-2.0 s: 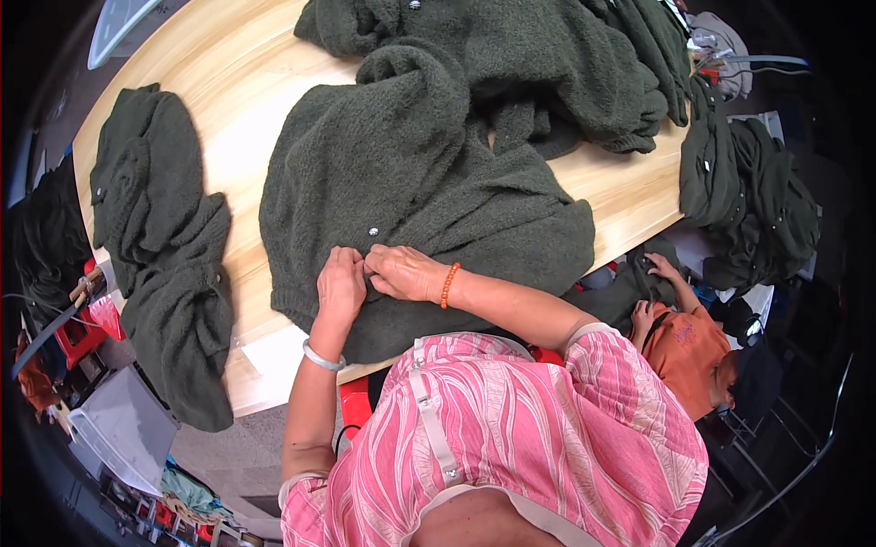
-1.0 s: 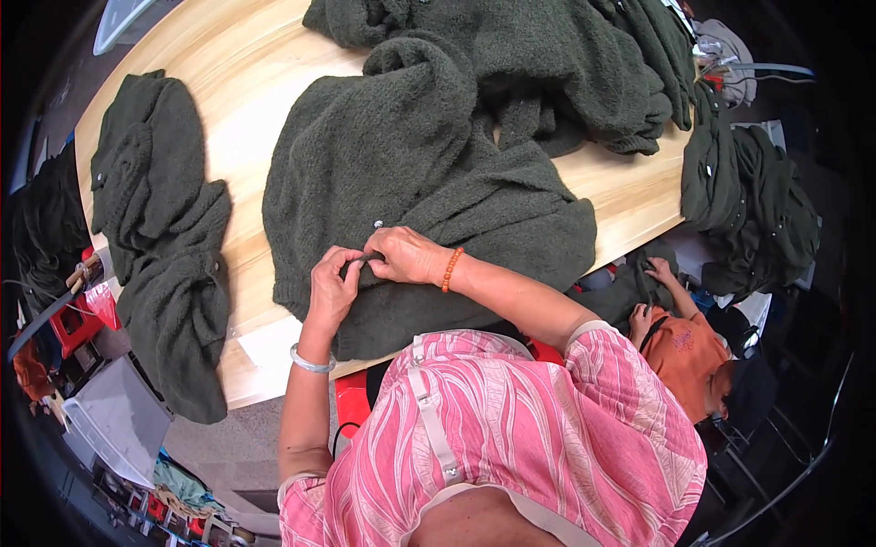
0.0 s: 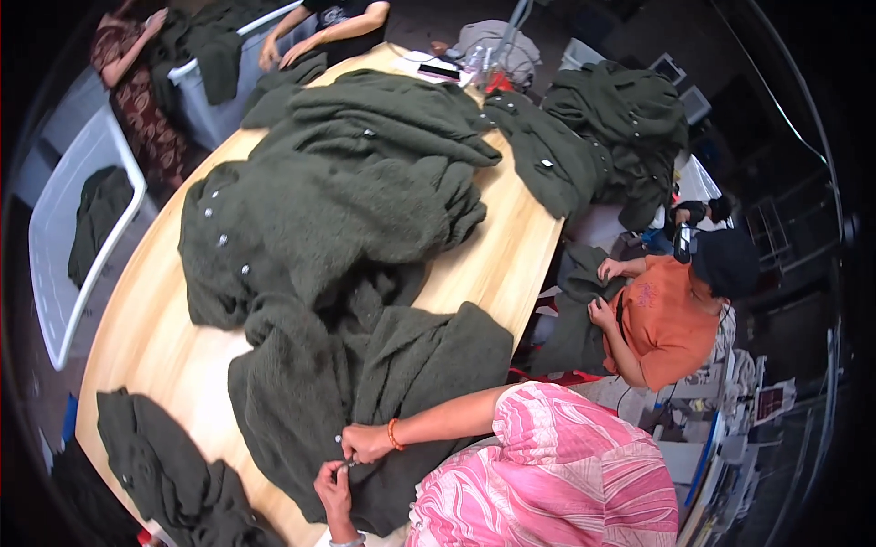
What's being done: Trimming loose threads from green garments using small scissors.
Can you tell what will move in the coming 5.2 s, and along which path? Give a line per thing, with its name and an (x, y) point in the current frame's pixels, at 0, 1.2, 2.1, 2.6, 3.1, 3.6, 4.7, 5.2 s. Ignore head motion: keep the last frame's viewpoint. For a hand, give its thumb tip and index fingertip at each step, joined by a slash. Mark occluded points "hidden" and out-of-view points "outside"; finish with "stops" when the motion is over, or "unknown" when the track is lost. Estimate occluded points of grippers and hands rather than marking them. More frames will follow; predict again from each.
dark green knit cardigan: (356, 403) (359, 422) (354, 411) (353, 412) (354, 407) (367, 415) stops
left hand: (342, 468)/(343, 468) (361, 480)/(360, 476) (365, 464)/(360, 462) (367, 465)/(360, 465) (334, 450)/(332, 447) (340, 456)/(341, 454) stops

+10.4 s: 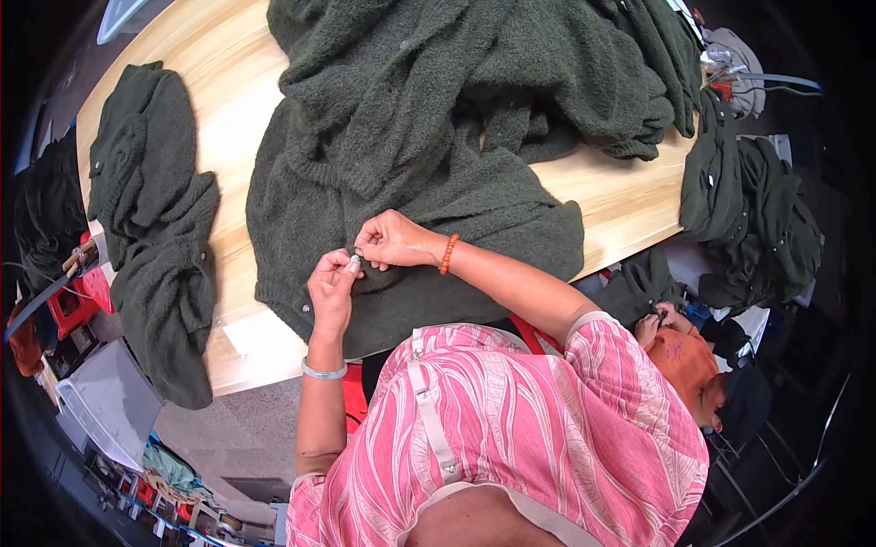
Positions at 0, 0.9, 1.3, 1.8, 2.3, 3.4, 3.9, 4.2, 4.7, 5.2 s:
dark green knit cardigan: (408, 219) (409, 229) (296, 283) (285, 180) hidden hidden hidden hidden hidden hidden
red-handled tool with long metal tip: hidden hidden hidden hidden hidden hidden (557, 402) (557, 402) (520, 403) (528, 394)
dark green knit cardigan: (370, 77) (370, 77) (370, 77) (370, 77) (370, 77) (452, 13) (459, 4) outside (386, 27) outside
dark green knit cardigan: (564, 71) (564, 71) (564, 71) (564, 71) (564, 71) (564, 71) (564, 71) (564, 71) (564, 71) (605, 46)
left hand: (354, 265)/(349, 258) (344, 351)/(333, 331) (333, 404)/(288, 332) (153, 108)/(182, 79) (299, 12)/(303, 15) (377, 42)/outside outside (369, 9)/outside (465, 48)/(486, 27) (600, 146)/(630, 145)
right hand: (362, 253)/(364, 254) (371, 290)/(322, 247) (276, 339)/(244, 304) (394, 180)/(383, 162) (520, 166)/(522, 155) (528, 80)/(544, 57) (580, 135)/(598, 122) (561, 346)/(557, 343) (510, 406)/(510, 407) (510, 405)/(509, 407)

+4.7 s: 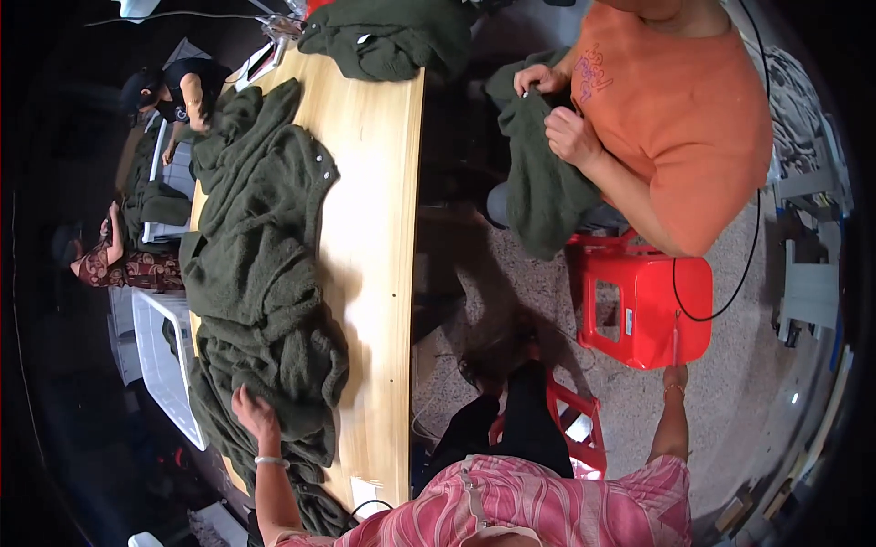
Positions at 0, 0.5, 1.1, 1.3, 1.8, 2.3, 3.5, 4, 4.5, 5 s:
red-handled tool with long metal tip: (676, 353) (633, 376) (483, 312) (479, 285) (458, 221) (437, 231) (398, 209) (361, 173) (381, 192) (370, 188)
dark green knit cardigan: (253, 417) (234, 412) stops
dark green knit cardigan: (253, 294) (249, 277) (274, 301) (262, 291) (280, 346) (300, 368) (238, 284) stops
left hand: (260, 394)/(248, 381) (318, 301)/(309, 275) (352, 379)/(336, 362) (362, 327)/(337, 283) (266, 364)/(266, 356) (282, 440)/(272, 444) (356, 202)/(348, 182) unknown
right hand: (672, 365)/(677, 362) (632, 402)/(636, 401) (508, 342)/(513, 328) (509, 317)/(507, 296) (478, 236)/(480, 216) (457, 242)/(451, 227) (430, 223)/(428, 210) (388, 188)/(397, 180) (404, 205)/(410, 197) (395, 202)/(404, 193)

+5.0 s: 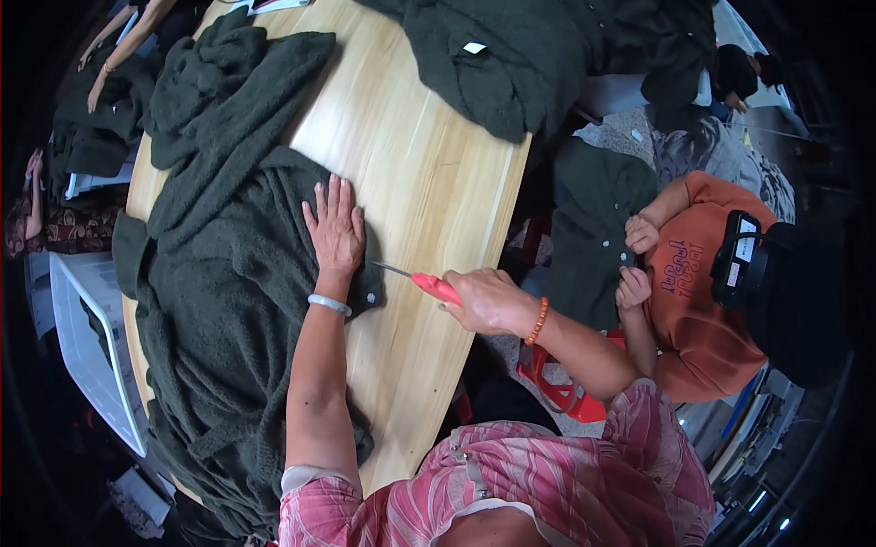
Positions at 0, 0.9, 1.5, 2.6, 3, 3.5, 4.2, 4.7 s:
red-handled tool with long metal tip: (424, 282) (464, 334) (276, 451) (388, 495) (362, 499) (382, 503) (388, 503) (409, 495)
dark green knit cardigan: (233, 390) (233, 390) (263, 484) (276, 462) stops
right hand: (447, 303)/(455, 288) (478, 355)/(482, 337) (319, 468)/(301, 450) (401, 496)/(396, 487) (389, 505)/(384, 495) (405, 508)/(402, 499) (407, 509)/(406, 499) (428, 504)/(425, 491)

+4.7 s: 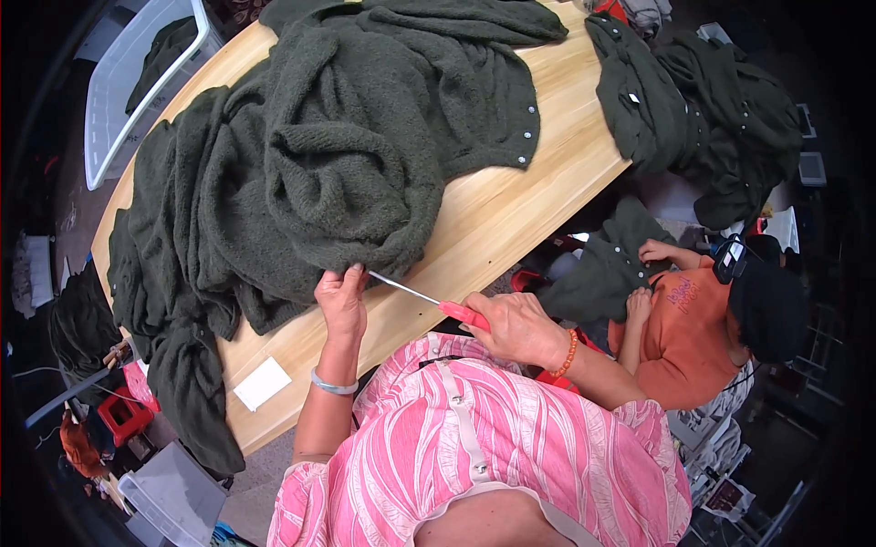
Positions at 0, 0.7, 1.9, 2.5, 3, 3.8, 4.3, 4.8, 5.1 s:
red-handled tool with long metal tip: (452, 309) (459, 320) hidden (653, 104) (646, 128) (544, 183) (529, 202) (549, 229) (556, 236)
dark green knit cardigan: (335, 185) (324, 195) (279, 127) stops
dark green knit cardigan: (458, 98) (458, 98) (588, 93) (624, 128) stops
dark green knit cardigan: (472, 16) (472, 16) (472, 16) (472, 16) (481, 5) (435, 84) (443, 94) stops
left hand: (356, 263)/(351, 254) (356, 273)/(349, 254) (592, 190)/(614, 152) (470, 88)/(461, 51) (432, 72)/(439, 57) (500, 189)/(503, 157) (494, 202)/(506, 177) (497, 215)/(503, 191) (509, 217)/(514, 211)
right hand: (469, 328)/(476, 310) (479, 339)/(487, 322) (751, 92)/(766, 84) (653, 117)/(652, 120) (640, 141)/(650, 130) (544, 198)/(548, 184) (529, 219)/(541, 218) (551, 243)/(558, 238) (556, 250)/(565, 244)

